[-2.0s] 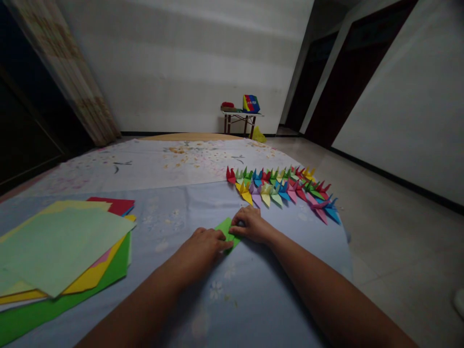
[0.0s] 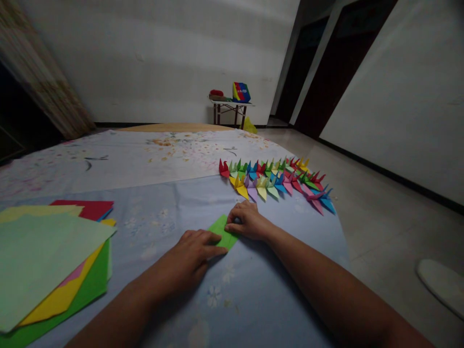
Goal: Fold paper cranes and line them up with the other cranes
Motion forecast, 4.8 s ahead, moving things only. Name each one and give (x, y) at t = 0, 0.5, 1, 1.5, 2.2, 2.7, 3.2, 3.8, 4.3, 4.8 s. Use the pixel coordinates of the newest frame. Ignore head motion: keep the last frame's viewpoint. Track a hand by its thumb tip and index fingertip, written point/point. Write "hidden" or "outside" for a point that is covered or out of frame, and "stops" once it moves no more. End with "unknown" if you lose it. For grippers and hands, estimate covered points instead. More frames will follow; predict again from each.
left hand: (206, 260)/(230, 252) (212, 262)/(234, 246) (211, 264)/(234, 246) (209, 265)/(234, 245) (207, 267)/(233, 246) (208, 268)/(233, 247) (208, 266)/(230, 244) (214, 252)/(219, 236) (215, 251)/(216, 235) (209, 243)/(211, 245)
right hand: (226, 229)/(229, 225) (226, 229)/(229, 225) (226, 226)/(231, 221) (229, 219)/(237, 217) (228, 227)/(237, 222) (228, 233)/(235, 223) (234, 224)/(238, 225) (223, 228)/(219, 220) (225, 248)/(220, 234) (222, 253)/(219, 237)

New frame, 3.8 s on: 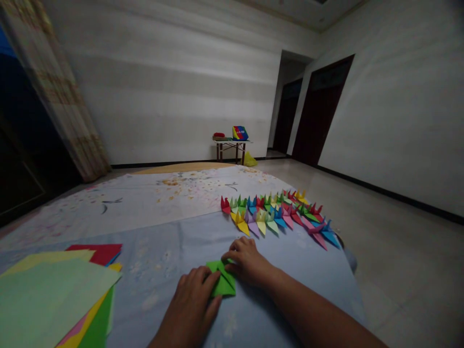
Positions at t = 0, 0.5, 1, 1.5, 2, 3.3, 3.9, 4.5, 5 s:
left hand: (217, 300)/(223, 279) (219, 297)/(220, 278) (213, 288)/(215, 290) (208, 290)/(215, 289) (214, 281)/(216, 278) (213, 274)/(217, 273) (218, 279)/(221, 279) (210, 279)/(216, 279) (210, 285)/(212, 289)
right hand: (226, 270)/(223, 261) (229, 293)/(224, 277) (226, 300)/(223, 281) (223, 303)/(223, 295) (230, 289)/(222, 287) (230, 278)/(229, 269) (229, 280)/(226, 271) stops

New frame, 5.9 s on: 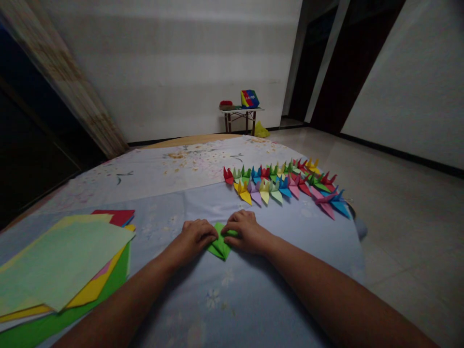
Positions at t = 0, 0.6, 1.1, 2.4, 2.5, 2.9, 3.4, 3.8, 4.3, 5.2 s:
left hand: (215, 238)/(217, 241) (219, 235)/(223, 230) (217, 247)/(222, 241) (213, 269)/(221, 244) (211, 273)/(221, 246) (209, 277)/(222, 250) (209, 278)/(223, 255) (209, 279)/(225, 258) unknown
right hand: (226, 242)/(223, 234) (226, 242)/(222, 236) (226, 245)/(219, 243) (226, 243)/(221, 239) (225, 245)/(222, 239) (226, 255)/(223, 238) (228, 259)/(222, 238) (228, 256)/(222, 238) (229, 254)/(221, 238) (227, 251)/(222, 238)

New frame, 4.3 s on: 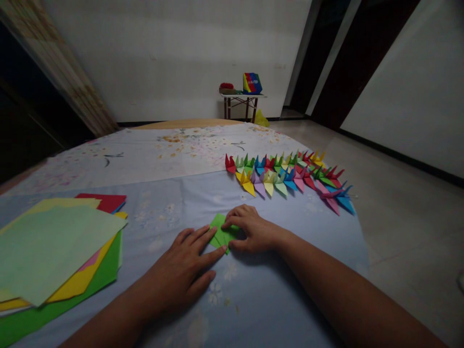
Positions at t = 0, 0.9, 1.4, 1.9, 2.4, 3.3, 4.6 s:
right hand: (232, 247)/(222, 230) (229, 244)/(223, 230) (229, 245)/(223, 231) (229, 245)/(222, 230) (228, 246)/(219, 232) (229, 237)/(220, 222) (227, 230)/(224, 223)

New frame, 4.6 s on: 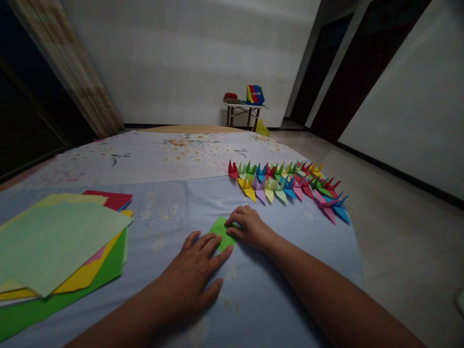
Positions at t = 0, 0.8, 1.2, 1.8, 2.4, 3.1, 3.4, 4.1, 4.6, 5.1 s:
left hand: (217, 282)/(236, 252) (219, 278)/(232, 250) (225, 266)/(232, 249) (212, 232)/(215, 220) (215, 231)/(217, 232) (215, 227)/(214, 226) (220, 224)/(219, 223) stops

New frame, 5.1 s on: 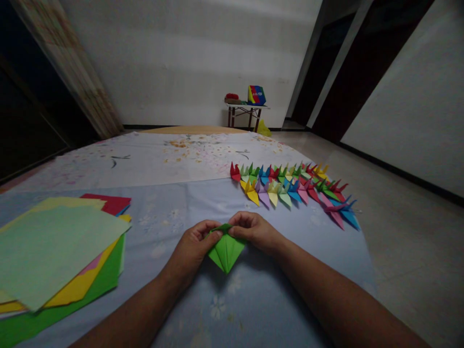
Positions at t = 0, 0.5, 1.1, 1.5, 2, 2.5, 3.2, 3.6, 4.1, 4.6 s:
right hand: (230, 232)/(231, 228) (231, 230)/(233, 228) (234, 235)/(231, 231) (233, 237)/(231, 234) (234, 236)/(232, 235) (234, 237)/(233, 233) (234, 233)/(235, 231) (236, 232)/(235, 232) (244, 218)/(233, 225) (234, 234)/(236, 235)

